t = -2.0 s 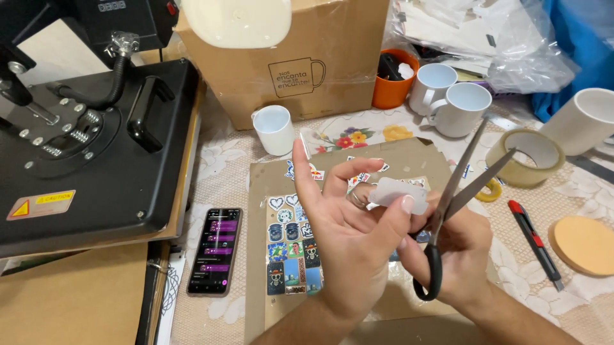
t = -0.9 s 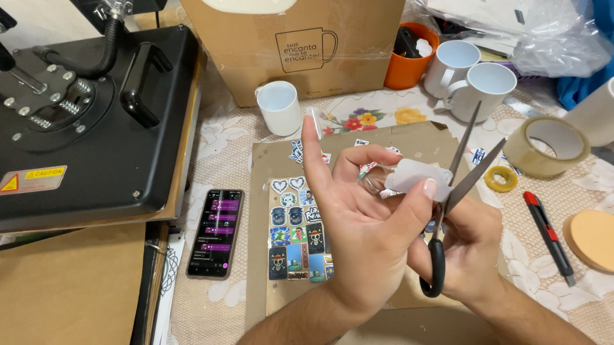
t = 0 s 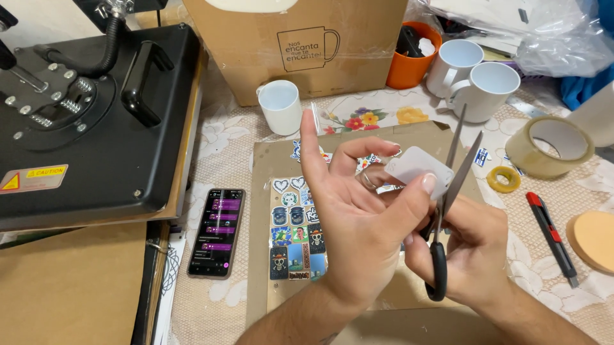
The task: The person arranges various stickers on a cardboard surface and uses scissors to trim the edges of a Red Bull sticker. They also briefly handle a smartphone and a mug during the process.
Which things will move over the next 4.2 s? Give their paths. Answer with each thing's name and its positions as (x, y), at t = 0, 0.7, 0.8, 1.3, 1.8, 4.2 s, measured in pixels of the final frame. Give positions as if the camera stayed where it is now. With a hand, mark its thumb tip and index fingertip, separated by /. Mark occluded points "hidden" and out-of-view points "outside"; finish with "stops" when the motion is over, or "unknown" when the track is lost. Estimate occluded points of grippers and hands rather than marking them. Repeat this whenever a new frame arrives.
black-handled scissors: (440, 209) (434, 211) (433, 210) (509, 197) (508, 243) hidden
Red Bull sticker with white backing: (419, 171) (419, 163) (418, 162) (467, 210) (391, 261) (362, 278)
left hand: (422, 180)/(310, 113) (421, 176)/(307, 108) (420, 176)/(307, 109) (421, 280)/(400, 233) (431, 311)/(383, 205) (327, 285)/(311, 252)
right hand: (413, 234)/(425, 240) (406, 235)/(420, 242) (404, 234)/(419, 242) (486, 223)/(513, 191) (489, 229)/(489, 221) outside/(428, 315)

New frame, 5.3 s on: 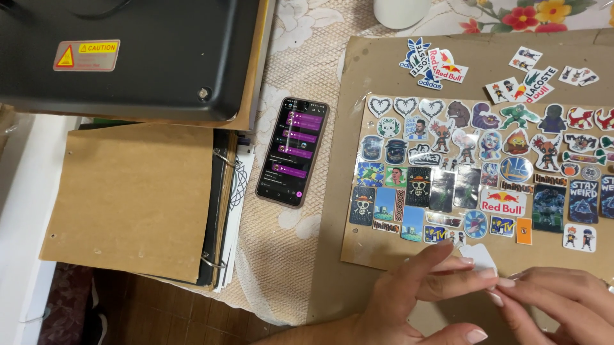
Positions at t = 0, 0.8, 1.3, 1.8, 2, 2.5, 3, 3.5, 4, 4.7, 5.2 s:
Red Bull sticker with white backing: (479, 260) (479, 260) (479, 260) (483, 264) (481, 264) (477, 309) (504, 298) (598, 266) (613, 238) outside outside
left hand: (476, 334)/(452, 245) (437, 284)/(428, 220) (425, 262)/(443, 215) (445, 282)/(473, 232) (442, 280)/(473, 233) outside (524, 315)/(467, 232) (461, 317)/(438, 261) (576, 242)/outside (600, 240)/outside (599, 248)/outside
right hand: (496, 289)/(502, 275) (547, 294)/(553, 242) (536, 316)/(545, 285) (484, 300)/(498, 262) (484, 299)/(494, 260) outside/(484, 303) (526, 329)/(522, 326) outside outside outside outside

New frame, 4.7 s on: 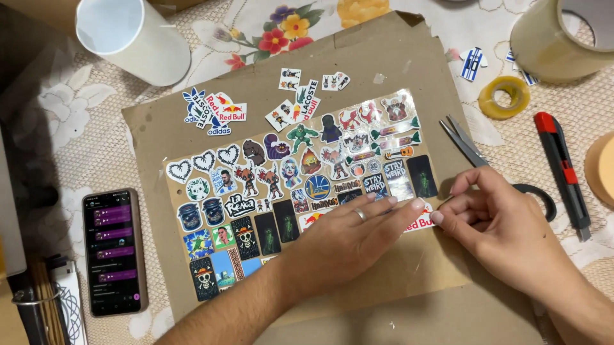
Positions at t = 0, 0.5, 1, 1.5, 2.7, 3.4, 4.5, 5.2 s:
black-handled scissors: (483, 167) (483, 167) (483, 167) (483, 167) (483, 167) (483, 167) (497, 184) (460, 287)
left hand: (386, 235)/(415, 211) (391, 240)/(421, 220) (392, 241)/(424, 220) (390, 243)/(422, 217) (348, 265)/(341, 227) outside (326, 336)/(315, 296) (478, 343)/(384, 212)
right hand: (436, 219)/(455, 201) (447, 216)/(458, 202) (442, 217)/(450, 208) (437, 224)/(435, 216) (445, 225)/(413, 197) outside (527, 223)/(525, 179) (441, 313)/(457, 281)

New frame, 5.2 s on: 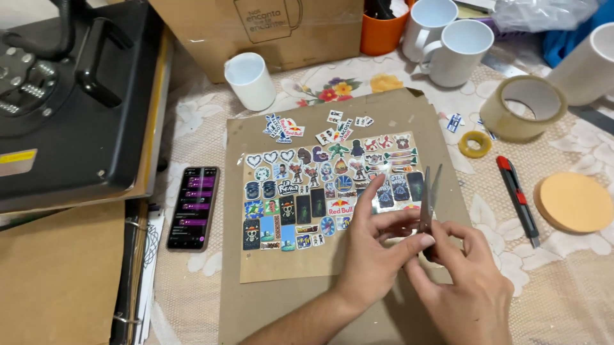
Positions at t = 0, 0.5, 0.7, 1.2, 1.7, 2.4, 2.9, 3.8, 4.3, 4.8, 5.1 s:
black-handled scissors: (426, 222) (409, 223) (410, 227) (406, 228) (411, 247) (396, 229) (390, 233) (396, 243) (401, 245) (402, 234) (393, 238)
left hand: (430, 240)/(384, 177) (411, 230)/(364, 171) (412, 234)/(361, 170) (407, 236)/(364, 175) (410, 246)/(362, 176) (386, 232)/(343, 193) (370, 226)/(361, 182) (363, 210)/(371, 204) (369, 210)/(375, 208) (373, 214)/(374, 206) (380, 217)/(372, 208)
right hand: (416, 252)/(426, 223) (421, 239)/(426, 211) (416, 219)/(419, 223) (498, 321)/(511, 318) unknown

